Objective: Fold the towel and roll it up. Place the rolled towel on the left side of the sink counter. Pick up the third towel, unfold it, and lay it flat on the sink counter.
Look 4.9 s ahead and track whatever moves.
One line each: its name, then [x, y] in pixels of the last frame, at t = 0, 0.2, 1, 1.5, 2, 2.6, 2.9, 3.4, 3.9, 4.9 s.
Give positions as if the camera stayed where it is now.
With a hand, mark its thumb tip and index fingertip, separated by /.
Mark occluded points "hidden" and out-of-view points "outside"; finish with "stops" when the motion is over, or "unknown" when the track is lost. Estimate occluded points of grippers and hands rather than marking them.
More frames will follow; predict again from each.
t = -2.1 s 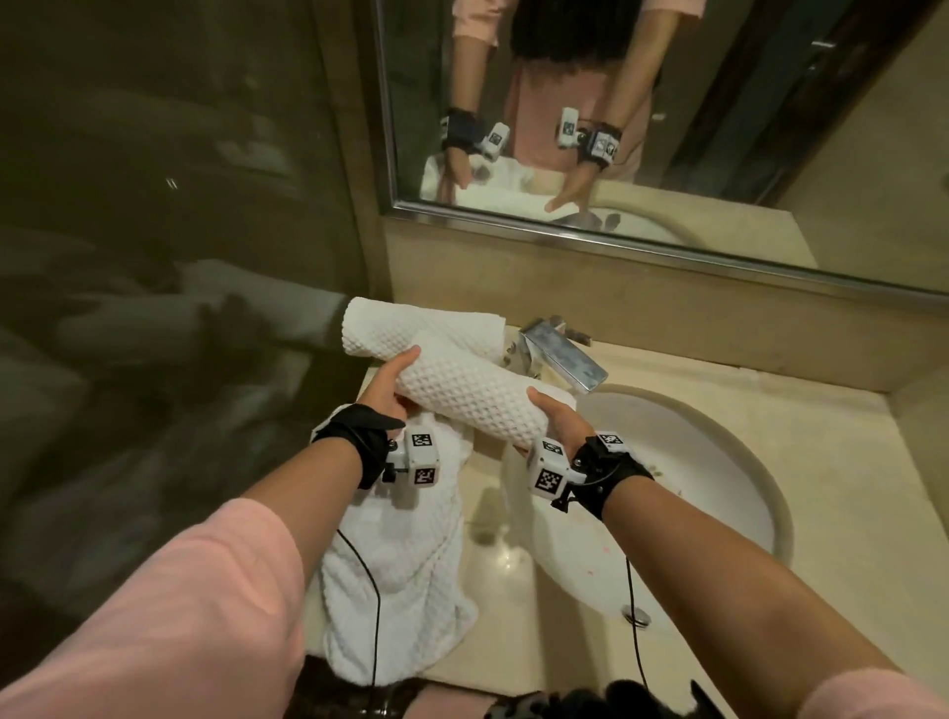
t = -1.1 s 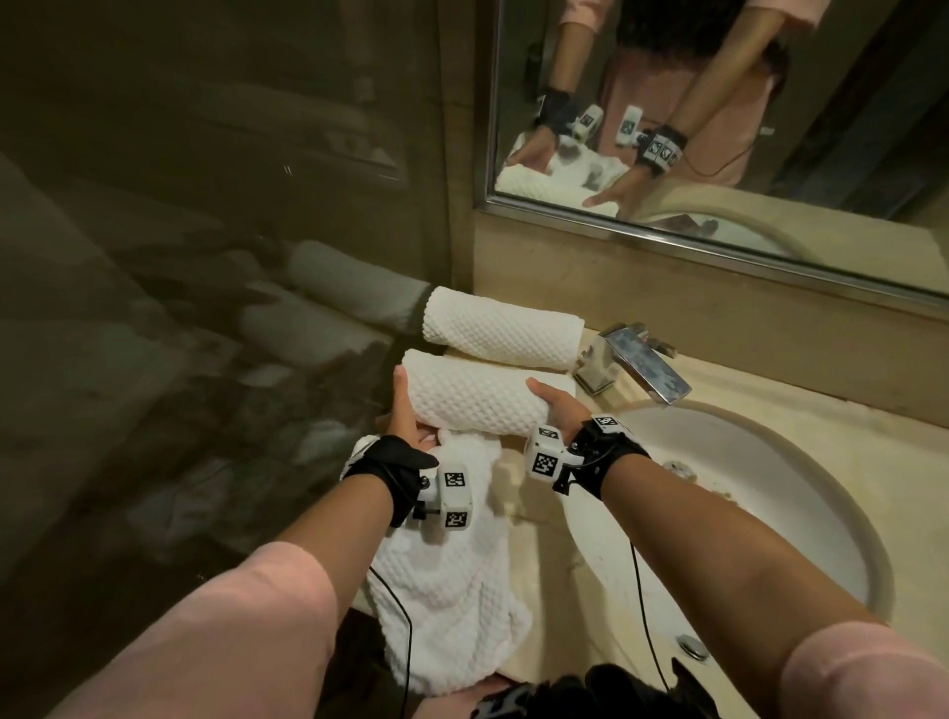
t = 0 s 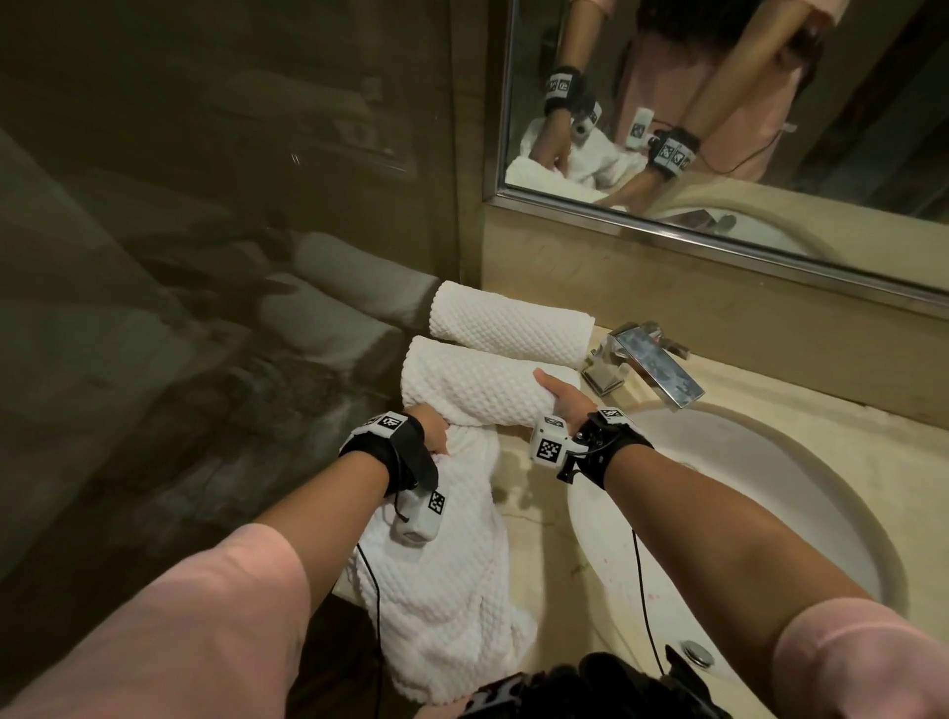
white towel with embossed flower: [445, 563] [443, 564] [439, 569] [425, 610] [422, 689] outside hidden hidden hidden hidden
left hand: [447, 448]/[440, 424] [443, 460]/[457, 417] [463, 459]/[457, 437] [472, 460]/[471, 439] [472, 454]/[449, 434] [560, 563]/[514, 517] outside unknown
right hand: [525, 372]/[526, 390] [531, 372]/[538, 384] [521, 378]/[549, 413] [517, 382]/[541, 392] [474, 460]/[478, 454] [661, 587]/[639, 568] outside unknown

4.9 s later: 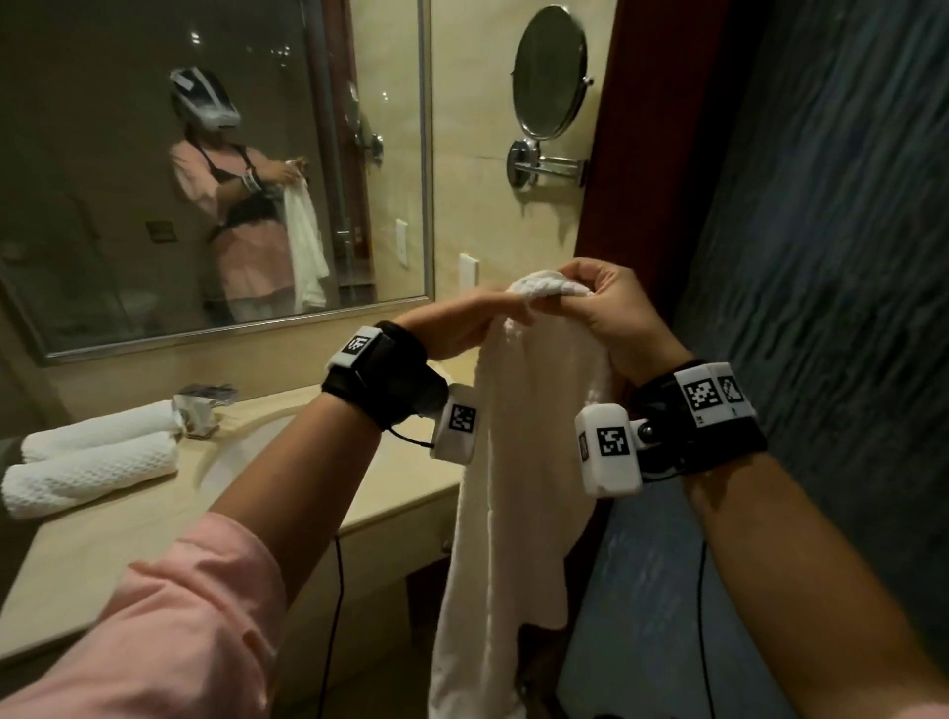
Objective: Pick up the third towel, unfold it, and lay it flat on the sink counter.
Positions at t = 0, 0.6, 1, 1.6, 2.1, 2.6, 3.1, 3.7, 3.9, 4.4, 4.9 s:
white towel with embossed flower: [516, 482] [520, 477] [465, 479] [466, 543] [417, 460] [382, 484] [370, 561] [346, 522] [344, 504] [381, 455] [381, 409]
left hand: [538, 324]/[558, 308] [517, 289]/[519, 279] [427, 342]/[427, 331] [461, 377]/[476, 370] [370, 292]/[388, 297] [267, 339]/[270, 330] [178, 370]/[170, 364] [162, 385]/[169, 391] [163, 377]/[178, 378] [215, 359]/[213, 346] [239, 345]/[242, 343]
right hand: [529, 299]/[541, 286] [533, 411]/[526, 410] [521, 345]/[499, 358] [443, 327]/[434, 355] [470, 426]/[468, 438] [498, 352]/[513, 381] [493, 433]/[500, 422] [508, 398]/[509, 398] [522, 364]/[511, 357] [494, 295]/[491, 285] [449, 285]/[447, 279]

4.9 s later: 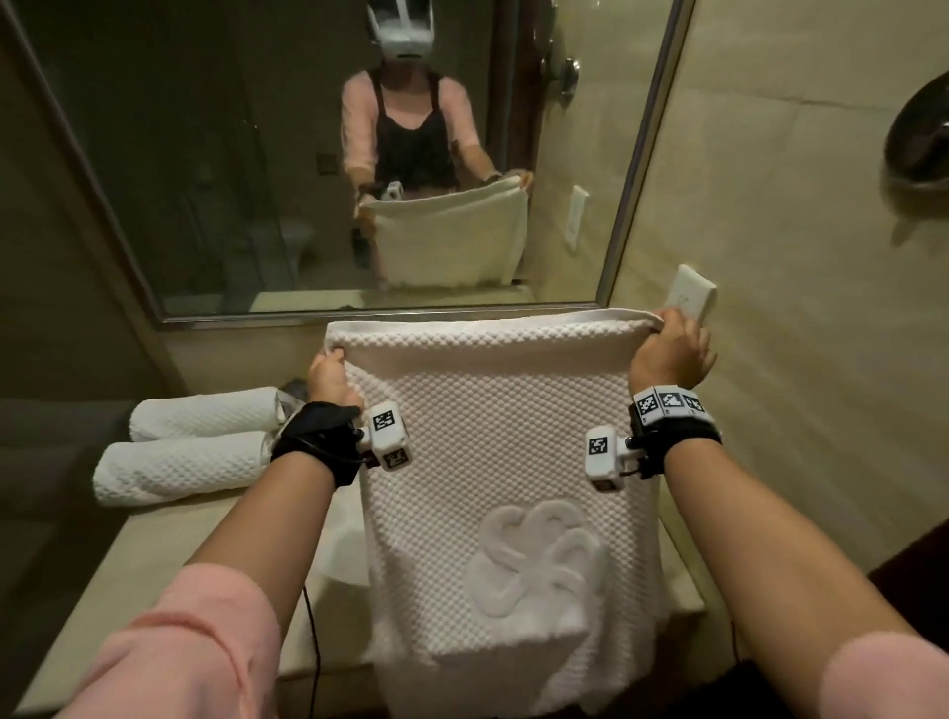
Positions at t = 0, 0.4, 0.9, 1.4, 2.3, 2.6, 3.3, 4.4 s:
white towel with embossed flower: [512, 504] [485, 462] [488, 452] [497, 474] [500, 489] [500, 477] [499, 488] [499, 498]
left hand: [345, 359]/[350, 354] [356, 336]/[356, 339] [382, 358]/[389, 357] [390, 391]/[382, 395] [372, 399]/[372, 397] [376, 398]/[370, 397] [418, 403]/[403, 391] [416, 409]/[399, 403]
right hand: [663, 333]/[658, 317] [603, 313]/[600, 302] [586, 334]/[581, 328] [573, 378]/[572, 372] unknown

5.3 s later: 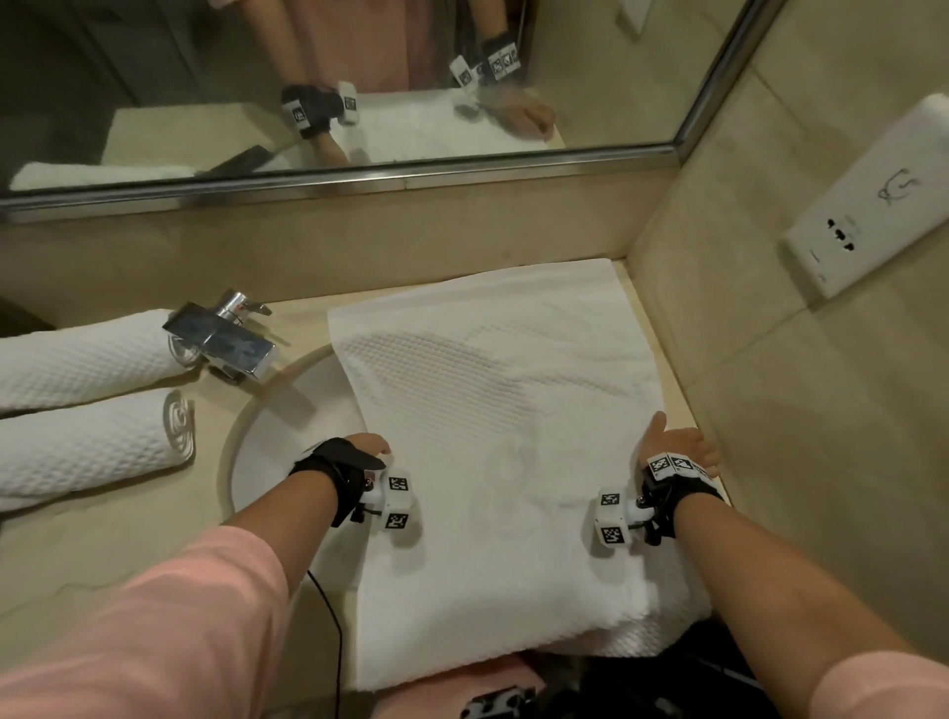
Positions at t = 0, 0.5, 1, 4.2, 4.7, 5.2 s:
white towel with embossed flower: [512, 460] [513, 459] [515, 459] [542, 482] [505, 463] [499, 452]

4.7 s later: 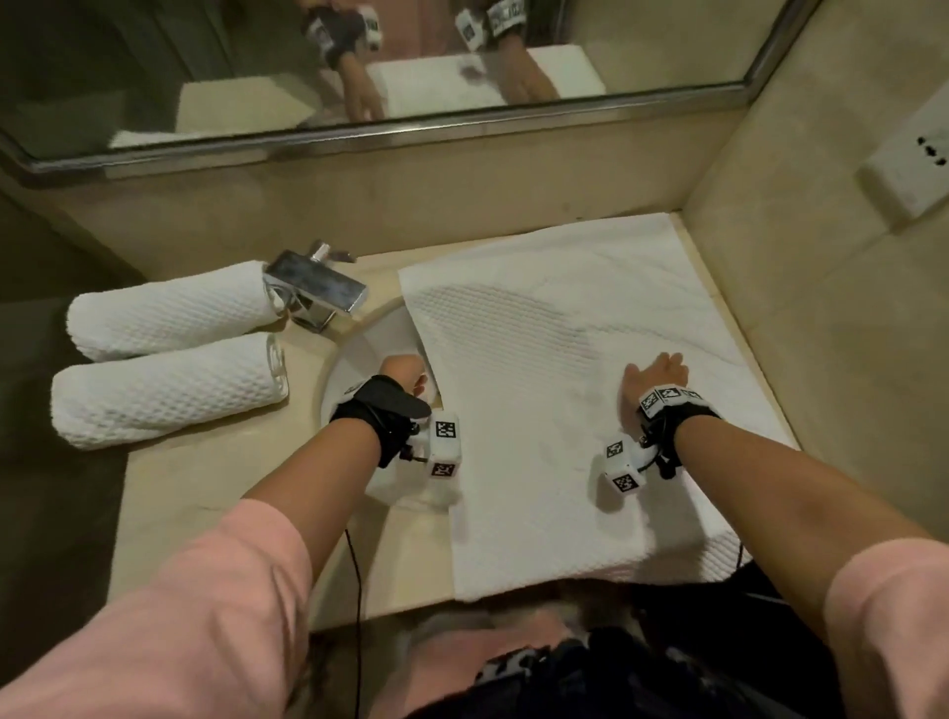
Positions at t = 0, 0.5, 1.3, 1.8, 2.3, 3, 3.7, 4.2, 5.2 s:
white towel with embossed flower: [571, 403] [562, 396] [580, 377] [580, 385] [575, 392] [600, 414] [611, 434] [586, 413] [557, 384]
left hand: [424, 367]/[421, 369] [431, 303]/[423, 307] [401, 269]/[398, 267] [408, 274]/[414, 259] [437, 326]/[439, 310] [470, 445]/[465, 443] [418, 476]/[415, 467] [416, 436]/[417, 432] [468, 364]/[463, 365]
right hand: [633, 366]/[669, 359] [588, 299]/[616, 299] [471, 269]/[488, 248] [478, 279]/[486, 258] [643, 383]/[644, 373] [729, 527]/[744, 498] [593, 497]/[593, 501] [447, 492]/[476, 498] [480, 499]/[490, 497]

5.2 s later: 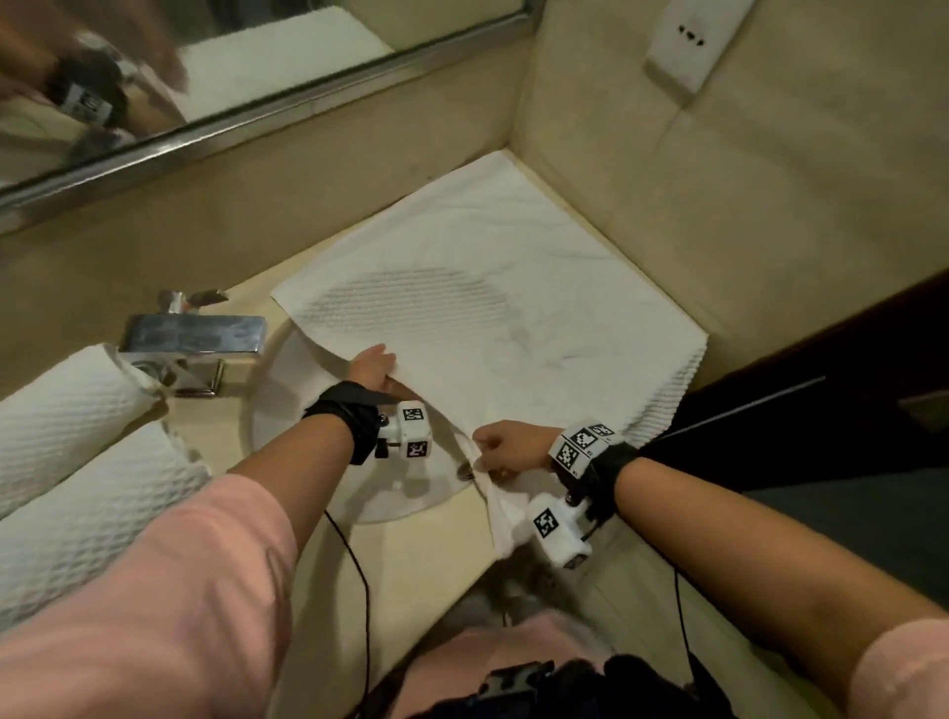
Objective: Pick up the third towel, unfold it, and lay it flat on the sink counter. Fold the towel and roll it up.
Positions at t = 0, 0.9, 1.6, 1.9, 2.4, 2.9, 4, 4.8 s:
white towel with embossed flower: [497, 334] [607, 315] [591, 303] [571, 297] [554, 308] [553, 298] [548, 296] [547, 294]
left hand: [400, 355]/[391, 359] [513, 215]/[496, 167] [598, 225]/[577, 204] [510, 213]/[515, 208] [437, 220]/[441, 203] [442, 193]/[428, 198] [412, 203]/[402, 203] [405, 205]/[392, 211]
right hand: [480, 467]/[492, 459] [669, 335]/[663, 351] [679, 323]/[673, 314] [615, 277]/[621, 260] [562, 220]/[531, 185] [526, 175]/[523, 184] [502, 153]/[505, 159] [504, 155]/[506, 162]

